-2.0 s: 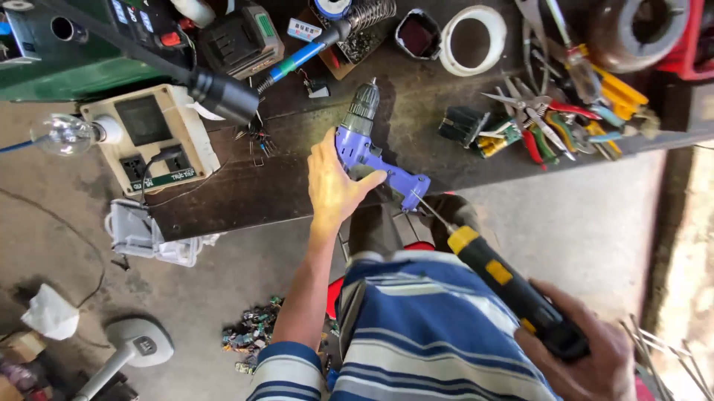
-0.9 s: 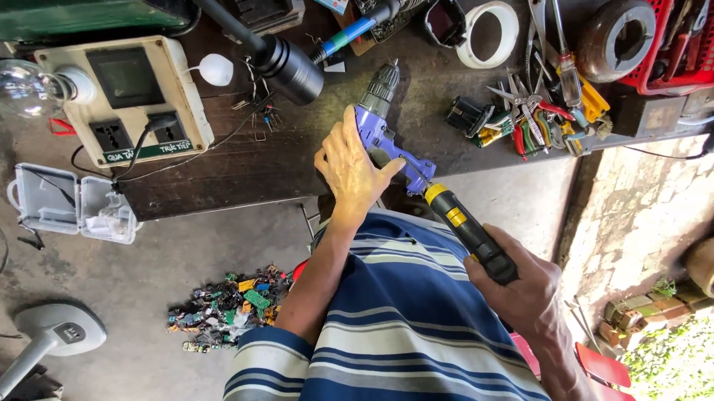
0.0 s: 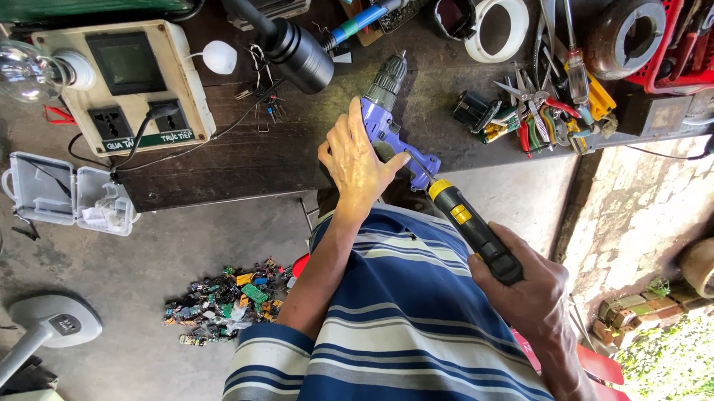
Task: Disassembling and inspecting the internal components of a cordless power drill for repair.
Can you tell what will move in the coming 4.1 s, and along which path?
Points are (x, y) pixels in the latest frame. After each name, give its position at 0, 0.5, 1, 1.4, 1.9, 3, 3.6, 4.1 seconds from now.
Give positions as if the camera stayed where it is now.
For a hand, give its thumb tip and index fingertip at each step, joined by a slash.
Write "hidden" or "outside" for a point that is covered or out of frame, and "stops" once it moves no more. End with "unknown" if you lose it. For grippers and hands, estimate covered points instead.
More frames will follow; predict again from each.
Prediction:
black and yellow electric screwdriver: (473, 229) (476, 209) (457, 190) (457, 190) stops
left hand: (410, 155)/(354, 102) (411, 154)/(352, 102) (398, 156)/(350, 105) stops
right hand: (474, 260)/(490, 226) (480, 240)/(490, 200) (462, 228)/(481, 191) (461, 225)/(476, 180) (454, 233)/(482, 190) (452, 229)/(483, 191) (456, 226)/(482, 190) (453, 227)/(479, 186)

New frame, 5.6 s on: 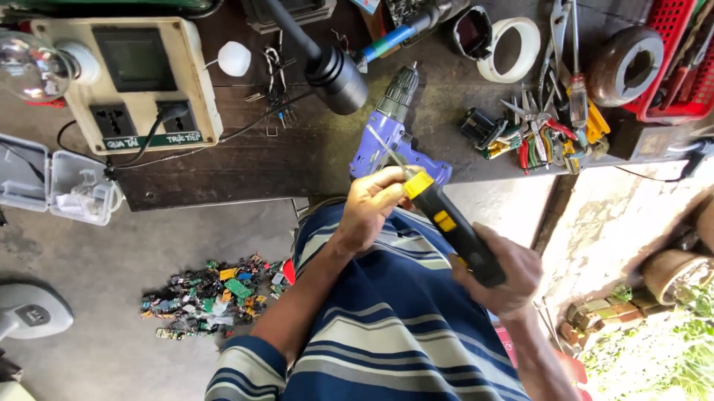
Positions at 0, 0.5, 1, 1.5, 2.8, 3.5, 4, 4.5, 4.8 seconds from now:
black and yellow electric screwdriver: (453, 227) (452, 222) (499, 213) (484, 208) (463, 177) stops
left hand: (407, 188)/(415, 177) (402, 182)/(412, 168) (406, 145)/(368, 113) (405, 138)/(370, 112) (407, 150)/(365, 118) (404, 159)/(370, 123) (403, 158)/(370, 120) (402, 158)/(370, 124) (401, 158)/(370, 125)
right hand: (450, 261)/(478, 228) (450, 254)/(480, 228) (502, 246)/(528, 212) (486, 241)/(508, 207) (462, 211)/(489, 169) (469, 206)/(491, 159) (472, 213)/(490, 153) stops

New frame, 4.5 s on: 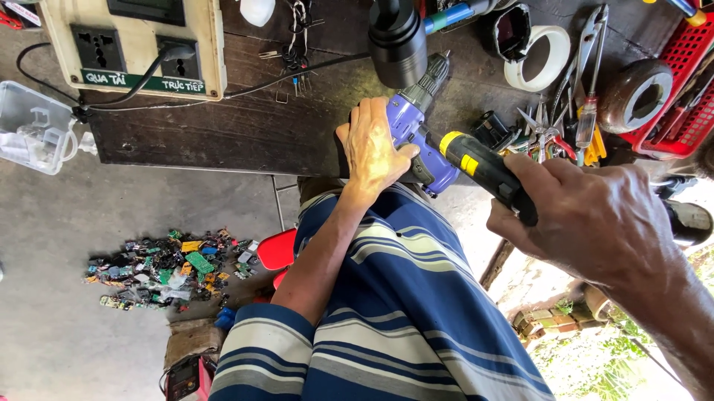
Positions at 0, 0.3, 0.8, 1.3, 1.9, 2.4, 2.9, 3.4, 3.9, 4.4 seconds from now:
black and yellow electric screwdriver: (488, 172) (485, 172) (480, 169) (471, 167) (515, 259) (459, 249) (431, 240) (434, 244) (430, 243) (424, 223)
left hand: (413, 149)/(387, 107) (412, 148)/(387, 109) (412, 148)/(386, 108) (410, 147)/(384, 107) (423, 130)/(385, 115) (427, 132)/(406, 107) (415, 124)/(390, 103) (412, 123)/(387, 106) (414, 126)/(389, 110) (413, 125)/(386, 114)
right hand: (487, 221)/(515, 153) (486, 216)/(514, 157) (480, 213)/(509, 156) (477, 213)/(512, 184) (505, 290)/(536, 268) (456, 281)/(492, 252) (419, 278)/(451, 245) (422, 277)/(456, 246) (424, 275)/(455, 244) (417, 266)/(453, 222)

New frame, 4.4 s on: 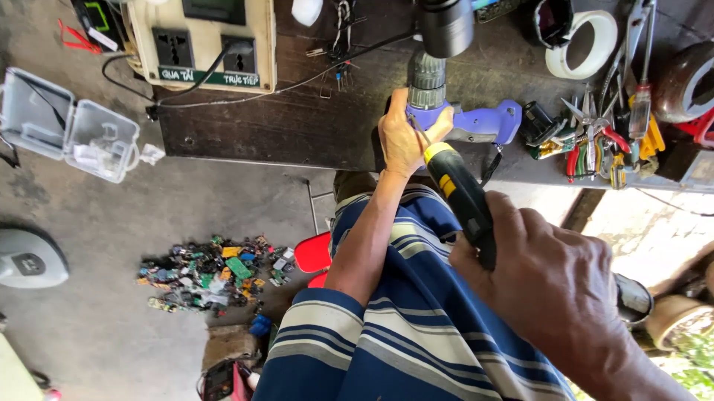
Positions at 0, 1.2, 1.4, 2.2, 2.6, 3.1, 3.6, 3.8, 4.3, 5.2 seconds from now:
black and yellow electric screwdriver: (464, 198) (465, 191) (465, 191) (494, 210) (527, 239) (494, 248) (491, 248) (492, 247) (494, 244) (488, 227)
left hand: (450, 112)/(423, 103) (453, 112)/(423, 104) (453, 112)/(422, 104) (453, 104)/(425, 92) (445, 145)/(429, 89) (454, 135)/(428, 80) (453, 131)/(418, 72) (454, 132)/(419, 70) (445, 133)/(412, 77) (449, 118)/(429, 88)
right hand: (458, 240)/(495, 197) (458, 232)/(496, 188) (459, 234)/(496, 189) (496, 251)/(522, 204) (521, 273)/(553, 243) (487, 276)/(519, 252) (483, 277)/(513, 253) (484, 276)/(513, 251) (482, 276)/(514, 249) (481, 262)/(513, 229)

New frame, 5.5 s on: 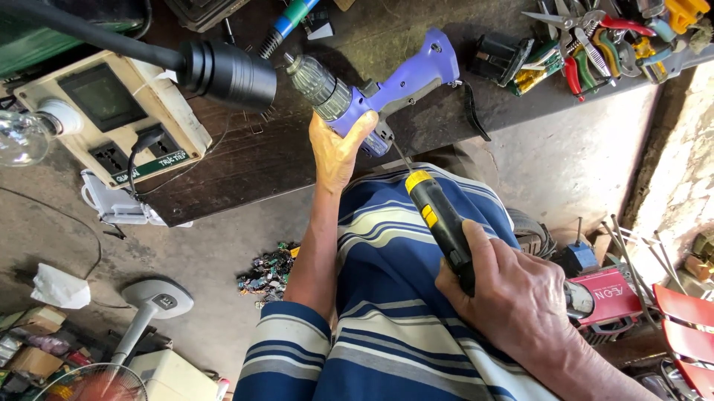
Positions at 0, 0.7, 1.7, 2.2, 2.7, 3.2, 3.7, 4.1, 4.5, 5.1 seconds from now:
black and yellow electric screwdriver: (443, 223) (444, 219) (442, 220) (448, 251) (435, 251) (434, 249) (427, 248) (420, 240) (415, 240) (414, 238)
right hand: (445, 259)/(470, 219) (442, 257)/(471, 214) (441, 260)/(470, 214) (449, 280)/(467, 244) (438, 282)/(455, 246) (436, 279)/(454, 242) (431, 279)/(443, 242) (423, 277)/(442, 232) (417, 276)/(436, 233) (416, 276)/(434, 232)

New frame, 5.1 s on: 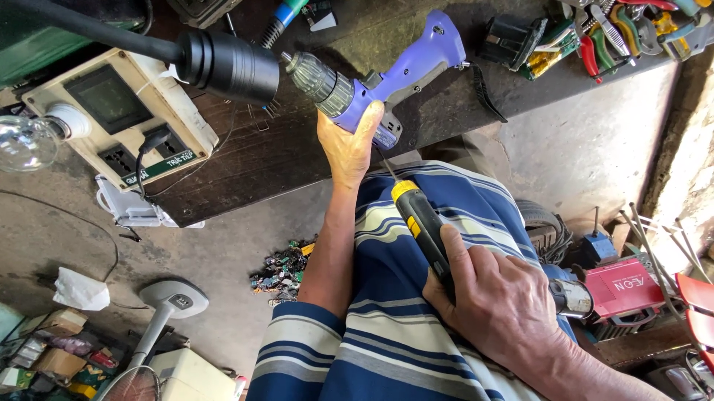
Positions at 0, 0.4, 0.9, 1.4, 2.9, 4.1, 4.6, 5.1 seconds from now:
black and yellow electric screwdriver: (426, 232) (425, 230) (424, 230) (486, 233) (502, 196) (508, 192) (489, 186) (487, 180)
left hand: (379, 106)/(349, 87) (380, 107)/(350, 87) (379, 108)/(352, 92) (386, 107)/(355, 75) (378, 77)/(354, 75) (376, 77)/(355, 77) (373, 85)/(358, 83) (373, 87)/(361, 93)
right hand: (429, 270)/(447, 225) (429, 268)/(447, 224) (431, 265)/(448, 220) (485, 274)/(504, 226) (499, 234)/(530, 195) (505, 227)/(534, 188) (484, 228)/(511, 178) (487, 221)/(513, 169)

